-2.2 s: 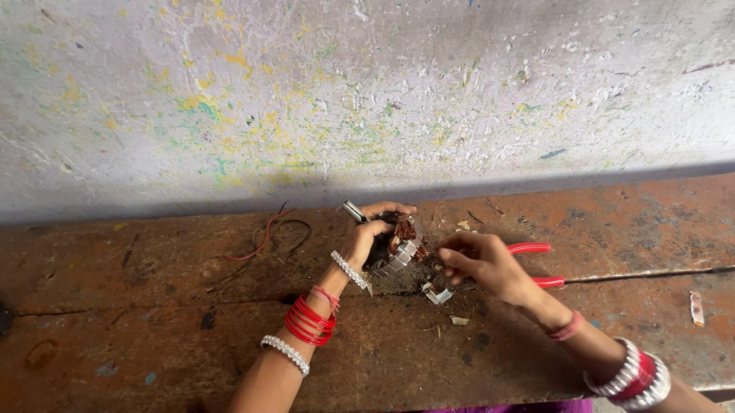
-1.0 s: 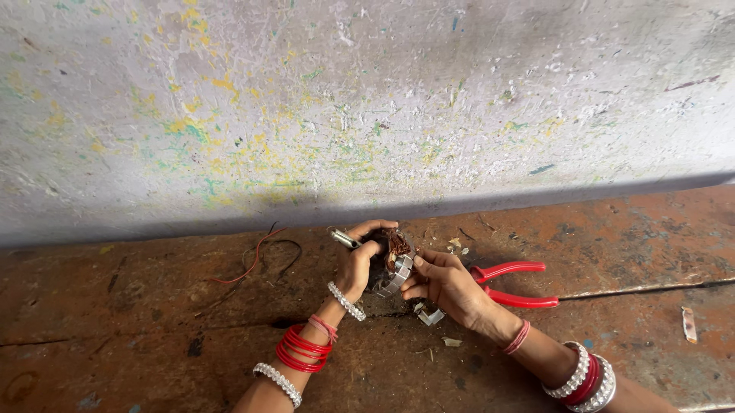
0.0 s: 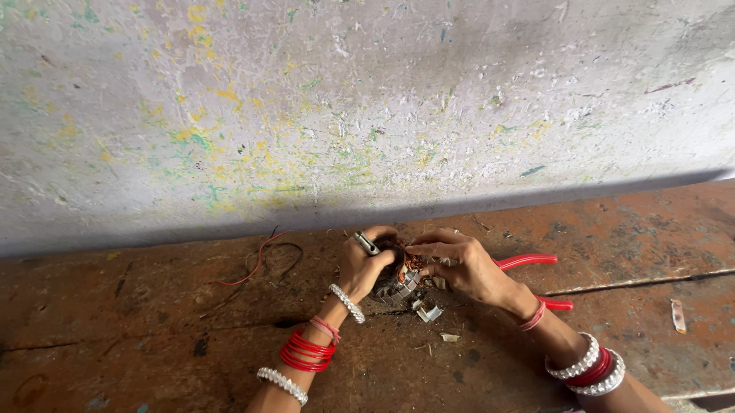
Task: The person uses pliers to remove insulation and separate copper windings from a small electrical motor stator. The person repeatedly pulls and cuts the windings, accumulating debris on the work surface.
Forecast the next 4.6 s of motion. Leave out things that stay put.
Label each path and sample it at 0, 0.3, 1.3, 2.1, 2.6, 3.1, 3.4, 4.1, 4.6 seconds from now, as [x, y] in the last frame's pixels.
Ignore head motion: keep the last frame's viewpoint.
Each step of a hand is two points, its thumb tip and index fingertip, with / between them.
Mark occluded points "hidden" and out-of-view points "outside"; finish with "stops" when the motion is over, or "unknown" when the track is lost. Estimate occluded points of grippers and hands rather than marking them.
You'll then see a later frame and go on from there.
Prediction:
left hand: [393, 252]/[394, 233] [394, 245]/[386, 238] [387, 247]/[387, 241] [396, 252]/[394, 241] [388, 251]/[382, 243] [388, 241]/[389, 246] stops
right hand: [423, 274]/[406, 250] [420, 292]/[411, 255] [410, 274]/[413, 256] [415, 286]/[404, 245] [411, 276]/[396, 253] [413, 271]/[398, 256] [407, 262]/[403, 258] [439, 276]/[425, 236] [522, 326]/[486, 256]

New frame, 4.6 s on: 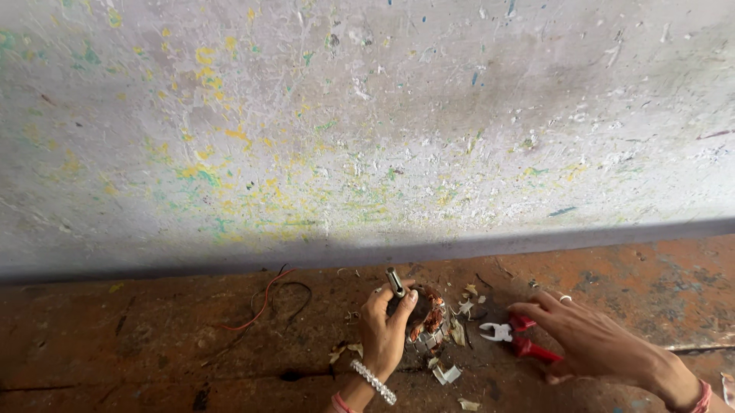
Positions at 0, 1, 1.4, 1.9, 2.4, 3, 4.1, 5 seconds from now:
motor stator with copper windings and shaft: [420, 318] [429, 312] [429, 309] [429, 314] [429, 316] [430, 321] [434, 329] [425, 309]
red-handled pliers: [531, 336] [535, 328] [508, 330] [507, 325] [502, 320] [504, 328] [499, 396] [505, 346]
left hand: [410, 294]/[410, 289] [428, 291]/[421, 283] [425, 287]/[425, 283] [428, 296]/[418, 279] [423, 299]/[418, 286] [424, 303]/[427, 287] [432, 314]/[446, 303] [417, 290]/[417, 292]
right hand: [551, 390]/[509, 306] [538, 331]/[530, 302] [511, 344]/[505, 293] [510, 341]/[514, 290] [501, 335]/[510, 284] [515, 328]/[507, 306] outside/[498, 411] [510, 363]/[508, 347]

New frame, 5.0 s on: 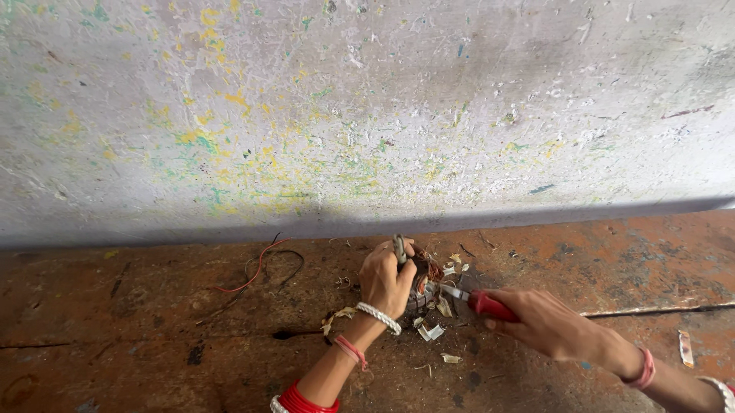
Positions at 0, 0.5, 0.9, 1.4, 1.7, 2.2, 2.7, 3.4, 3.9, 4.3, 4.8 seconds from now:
red-handled pliers: [489, 305] [492, 273] [482, 266] [481, 259] [477, 256] [480, 247] [495, 277] [491, 280] [486, 284] [481, 272] [478, 269]
left hand: [408, 257]/[407, 259] [401, 256]/[400, 259] [401, 258]/[401, 259] [404, 254]/[404, 256] [405, 254]/[405, 253] [410, 245]/[404, 252] [407, 253]/[404, 257] [416, 270]/[402, 247] [425, 275]/[402, 245] [423, 275]/[409, 252] [414, 273]/[411, 243]
right hand: [493, 324]/[492, 312] [505, 289]/[489, 239] [505, 282]/[476, 241] [512, 272]/[464, 249] [506, 254]/[461, 246] [498, 242]/[461, 233] [502, 287]/[490, 252] [493, 296]/[493, 257] [487, 298]/[488, 266] [488, 280]/[487, 249] [491, 280]/[476, 240]

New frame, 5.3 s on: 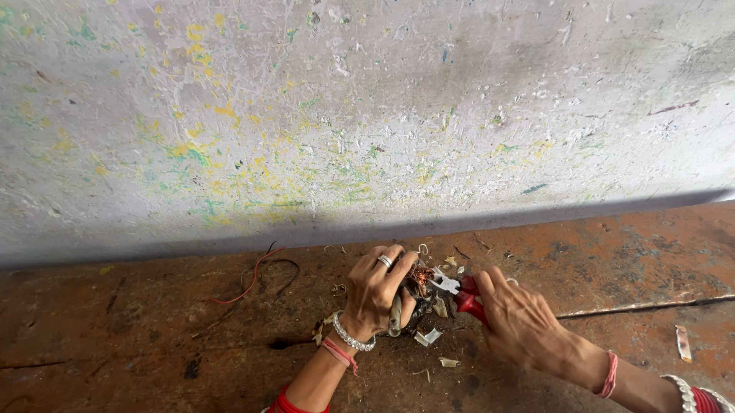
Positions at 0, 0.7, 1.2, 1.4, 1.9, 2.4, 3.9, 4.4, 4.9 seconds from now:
motor stator with copper windings and shaft: [410, 290] [392, 280] [387, 281] [394, 285] [405, 277] [405, 287] [417, 292] stops
red-handled pliers: [473, 299] [455, 306] [455, 329] [456, 339] [479, 311] [493, 307] stops
left hand: [410, 284]/[410, 255] [382, 258]/[384, 240] [375, 273]/[392, 248] [380, 275]/[400, 252] [398, 269]/[406, 248] [403, 272]/[404, 250] [410, 285]/[417, 258] stops
right hand: [476, 302]/[475, 287] [472, 323]/[459, 299] [482, 366]/[439, 337] [484, 368]/[442, 355] [489, 324]/[480, 301] [486, 308]/[486, 289] [450, 278]/[449, 264] [438, 282]/[440, 275] [455, 265]/[453, 275]

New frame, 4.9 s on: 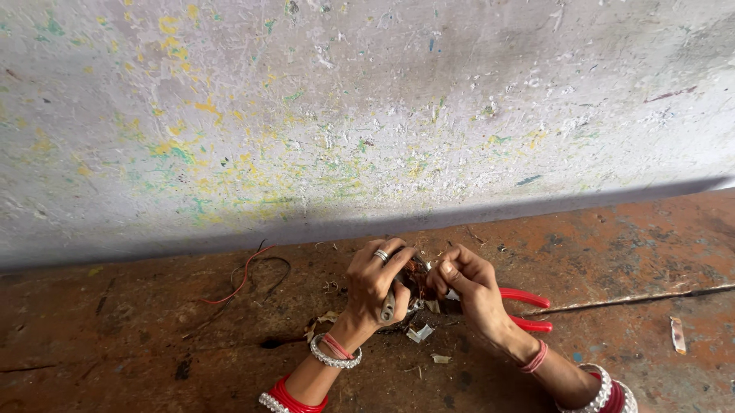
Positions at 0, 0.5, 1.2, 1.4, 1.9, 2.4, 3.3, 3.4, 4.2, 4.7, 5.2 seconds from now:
motor stator with copper windings and shaft: [405, 288] [410, 298] [406, 298] [393, 289] [392, 278] [395, 282] [397, 280] [394, 280] [395, 272] [397, 277] [397, 284]
left hand: [399, 280]/[406, 252] [411, 292]/[419, 262] [397, 290]/[410, 264] [390, 282]/[393, 254] [387, 273]/[393, 244] [386, 275]/[398, 249] [385, 274]/[394, 244] [385, 273]/[394, 243] [398, 261]/[391, 240] [402, 266]/[397, 243] [391, 273]/[398, 249]
right hand: [444, 260]/[443, 271] [439, 255]/[439, 264] [474, 220]/[463, 215] [446, 242]/[440, 237] [421, 290]/[422, 267] [433, 271]/[425, 258] [438, 258]/[442, 251] [424, 275]/[431, 260] [427, 273]/[425, 265] [426, 284]/[425, 277] [484, 330]/[464, 270]

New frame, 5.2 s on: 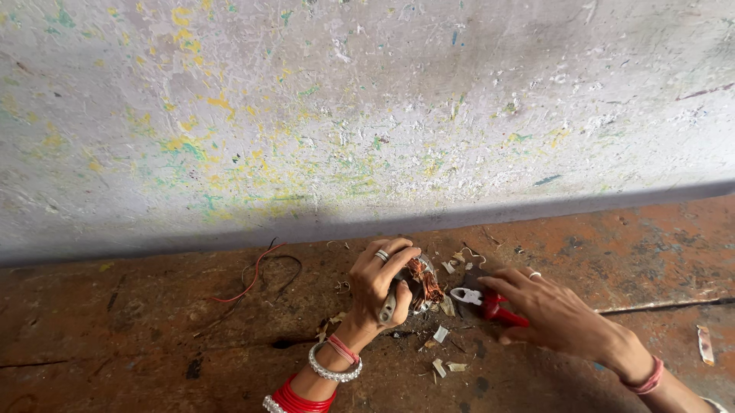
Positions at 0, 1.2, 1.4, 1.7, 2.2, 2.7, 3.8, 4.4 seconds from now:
red-handled pliers: [501, 307] [495, 299] [492, 300] [491, 298] [488, 292] [492, 303] [493, 289] [506, 262]
left hand: [405, 276]/[413, 251] [403, 285]/[419, 261] [404, 286]/[421, 261] [408, 288]/[421, 261] [425, 287]/[421, 254] [430, 298]/[430, 263] [412, 283]/[423, 261] [409, 275]/[404, 249]
right hand: [501, 338]/[480, 275] [501, 305]/[504, 304] [496, 307]/[513, 313] [490, 310]/[511, 313] [490, 293]/[507, 304] [511, 311]/[503, 306] [496, 285]/[479, 266] [502, 273]/[497, 283]

